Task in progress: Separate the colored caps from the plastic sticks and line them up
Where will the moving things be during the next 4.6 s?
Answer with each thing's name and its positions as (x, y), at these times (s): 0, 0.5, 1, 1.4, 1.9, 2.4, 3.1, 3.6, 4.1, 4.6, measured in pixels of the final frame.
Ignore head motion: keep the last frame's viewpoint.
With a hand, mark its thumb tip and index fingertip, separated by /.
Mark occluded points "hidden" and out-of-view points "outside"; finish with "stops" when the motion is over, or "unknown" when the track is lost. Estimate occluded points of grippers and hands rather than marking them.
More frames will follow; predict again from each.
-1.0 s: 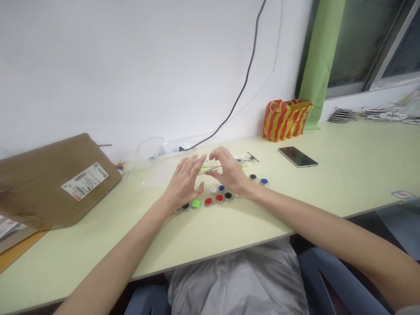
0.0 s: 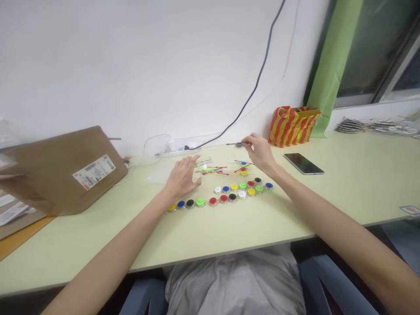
clear plastic bag: (203, 163) (203, 169) (202, 163) (183, 158) (200, 163) (207, 167) (204, 166) (206, 162) (208, 159) (204, 159)
black cap with stick: (238, 144) (208, 174) (197, 171) hidden hidden hidden hidden hidden (191, 168) hidden
yellow cap with stick: (243, 173) (243, 173) (243, 173) (243, 173) (241, 163) (207, 170) hidden hidden (196, 165) (194, 165)
left hand: (199, 177)/(201, 157) (209, 180)/(211, 158) (205, 174)/(198, 151) (191, 162)/(176, 147) (201, 175)/(195, 149) (210, 182)/(210, 153) (208, 177)/(203, 149) (196, 169)/(202, 156) (196, 168)/(199, 163) (191, 170)/(199, 160)
right hand: (245, 146)/(240, 148) (214, 172)/(215, 173) (241, 153)/(231, 156) (255, 164)/(249, 166) (251, 159)/(249, 162) (219, 166)/(217, 170) (210, 178)/(205, 179) (221, 162)/(211, 162) (244, 167)/(241, 166) (241, 155)/(236, 158)

